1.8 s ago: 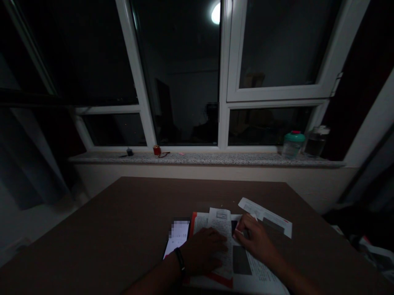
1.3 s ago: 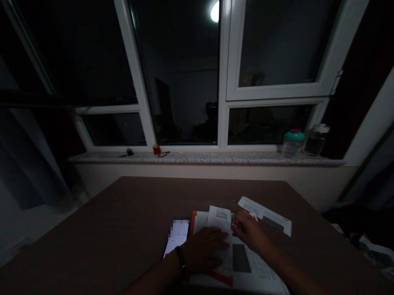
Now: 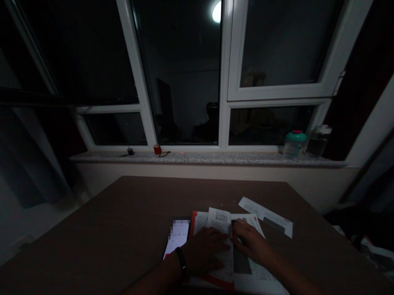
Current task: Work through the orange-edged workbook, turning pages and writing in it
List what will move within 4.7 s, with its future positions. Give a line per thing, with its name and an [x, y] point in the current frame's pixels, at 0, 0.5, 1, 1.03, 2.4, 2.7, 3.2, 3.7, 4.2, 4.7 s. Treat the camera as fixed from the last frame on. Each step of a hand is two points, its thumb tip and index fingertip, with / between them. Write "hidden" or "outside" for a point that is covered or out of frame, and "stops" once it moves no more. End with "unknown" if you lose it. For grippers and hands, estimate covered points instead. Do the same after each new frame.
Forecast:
pink utility knife: [235, 235] [234, 230] [235, 224] [235, 224] [234, 228] [235, 226] [235, 224] [236, 225] [235, 236] [235, 229]
left hand: [225, 271]/[232, 250] [226, 271]/[232, 241] [226, 274]/[233, 243] [226, 274]/[233, 243] [226, 273]/[233, 249] [228, 272]/[233, 253] [227, 275]/[232, 246] [228, 276]/[232, 251] [228, 275]/[234, 246] [227, 276]/[233, 246]
right hand: [235, 237]/[234, 240] [236, 235]/[236, 238] [236, 227]/[236, 230] [236, 226]/[236, 229] [236, 231]/[236, 235] [237, 226]/[237, 230] [236, 222]/[236, 227] [237, 227]/[237, 234] [235, 237]/[237, 241] [237, 231]/[238, 235]

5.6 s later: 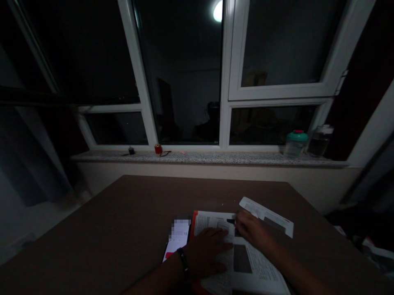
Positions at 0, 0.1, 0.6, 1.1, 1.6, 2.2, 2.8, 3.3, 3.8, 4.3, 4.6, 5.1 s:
printed paper piece with orange edge: [217, 253] [218, 254] [217, 253] [217, 253] [216, 253] [218, 249] [218, 249] [219, 247] [219, 245] [218, 241] [219, 237] [218, 236]
pink utility knife: [237, 223] [238, 221] [237, 234] [236, 237] [236, 232] [236, 228] [235, 231] [235, 228] [235, 235] [235, 242] [234, 230] [234, 233]
left hand: [228, 275]/[235, 248] [228, 274]/[234, 247] [228, 271]/[233, 243] [228, 270]/[233, 244] [228, 270]/[233, 244] [226, 261]/[231, 237] [225, 262]/[231, 240] [226, 264]/[231, 238] [228, 274]/[231, 236] [227, 268]/[231, 237] [227, 261]/[228, 233] [226, 262]/[228, 235]
right hand: [238, 225]/[239, 231] [239, 222]/[240, 226] [237, 236]/[240, 239] [238, 239]/[239, 241] [238, 235]/[240, 237] [235, 230]/[239, 232] [237, 235]/[239, 236] [236, 233]/[239, 235] [236, 238]/[238, 240] [236, 245]/[238, 245] [235, 233]/[238, 235] [236, 238]/[238, 239]

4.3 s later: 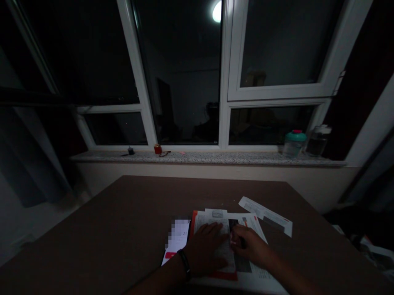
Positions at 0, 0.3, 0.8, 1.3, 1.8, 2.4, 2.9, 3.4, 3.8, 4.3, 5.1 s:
printed paper piece with orange edge: [218, 241] [218, 237] [218, 236] [218, 237] [218, 236] [226, 247] [230, 243] [230, 245] [235, 243] [229, 238] [226, 241]
pink utility knife: [235, 241] [233, 230] [233, 233] [237, 252] [237, 254] [236, 232] [240, 234] [238, 236] [243, 228] [249, 221] [253, 216]
left hand: [227, 267]/[230, 236] [226, 261]/[228, 232] [225, 261]/[228, 235] [224, 264]/[227, 235] [224, 267]/[227, 235] [226, 270]/[232, 241] [210, 244]/[218, 225] [221, 244]/[221, 216] [231, 267]/[231, 225] [220, 253]/[224, 232] [215, 254]/[229, 239]
right hand: [236, 244]/[238, 245] [234, 233]/[237, 234] [235, 238]/[237, 238] [238, 258]/[241, 257] [238, 261]/[241, 259] [238, 239]/[237, 239] [241, 235]/[240, 236] [237, 237]/[235, 237] [238, 220]/[242, 231] [246, 226]/[252, 229] [249, 218]/[249, 214]

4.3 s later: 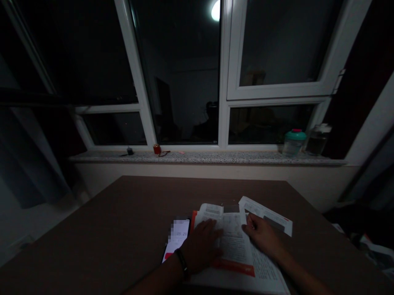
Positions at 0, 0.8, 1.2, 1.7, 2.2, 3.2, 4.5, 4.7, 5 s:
pink utility knife: [249, 220] [253, 216] [254, 216] [254, 220] [249, 234] [249, 226] [246, 219] [246, 222] [240, 227]
left hand: [220, 253]/[224, 232] [215, 255]/[229, 240] [222, 267]/[230, 243] [225, 273]/[231, 243] [227, 260]/[230, 242] [212, 240]/[222, 231] [210, 225]/[216, 212] [213, 226]/[217, 224] [215, 227]/[216, 230]
right hand: [246, 226]/[252, 229] [249, 218]/[249, 214] [250, 220]/[248, 212] [249, 221]/[246, 217] [243, 233]/[242, 235] [243, 225]/[246, 232] [239, 223]/[239, 222] [242, 225]/[238, 225] [241, 230]/[236, 229]

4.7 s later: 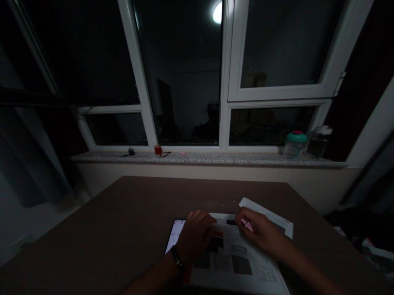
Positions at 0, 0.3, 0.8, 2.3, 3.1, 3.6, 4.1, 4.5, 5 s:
printed paper piece with orange edge: [226, 241] [225, 236] [226, 235] [227, 236] [227, 233] [228, 230] [228, 228] [229, 228] [232, 237]
left hand: [214, 227]/[217, 225] [215, 228]/[216, 231] [216, 228]/[216, 233] [227, 250]/[225, 239] [224, 243]/[225, 240] [222, 239]/[224, 240] [221, 238]/[222, 238] [219, 232]/[219, 233] [219, 230]/[219, 233]
right hand: [242, 226]/[238, 227] [241, 231]/[236, 231] [239, 230]/[237, 234] [232, 240]/[230, 239] [232, 241]/[231, 242] [236, 241]/[234, 239] [238, 236]/[238, 241] [240, 227]/[244, 235] [241, 222]/[245, 230]

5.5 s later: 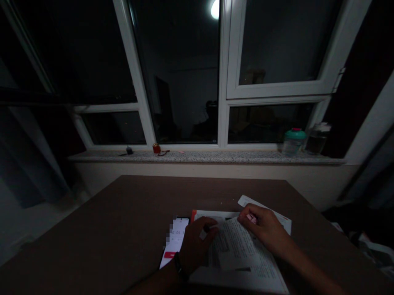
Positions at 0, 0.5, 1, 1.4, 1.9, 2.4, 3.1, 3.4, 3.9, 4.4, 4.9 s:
printed paper piece with orange edge: [234, 243] [232, 242] [230, 246] [229, 248] [228, 244] [226, 246] [224, 241] [226, 240] [227, 240] [226, 244] [226, 245]
pink utility knife: [251, 218] hidden hidden hidden hidden hidden hidden hidden [237, 221] stops
left hand: [216, 229]/[217, 227] [217, 227]/[216, 226] [214, 233]/[214, 231] [213, 234]/[215, 233] [214, 234]/[214, 232] [213, 235]/[213, 233] [215, 240]/[221, 234] [223, 250]/[227, 235] [228, 260]/[231, 235] [225, 264]/[231, 246] [225, 264]/[232, 247]
right hand: [240, 216]/[243, 224] [236, 217]/[241, 224] [234, 226]/[236, 230] [234, 230]/[235, 231] [233, 229]/[231, 227] [231, 237]/[230, 229] [227, 241]/[223, 227] [227, 256]/[222, 228] [239, 225]/[231, 216] [234, 227]/[232, 222] [236, 224]/[234, 223]

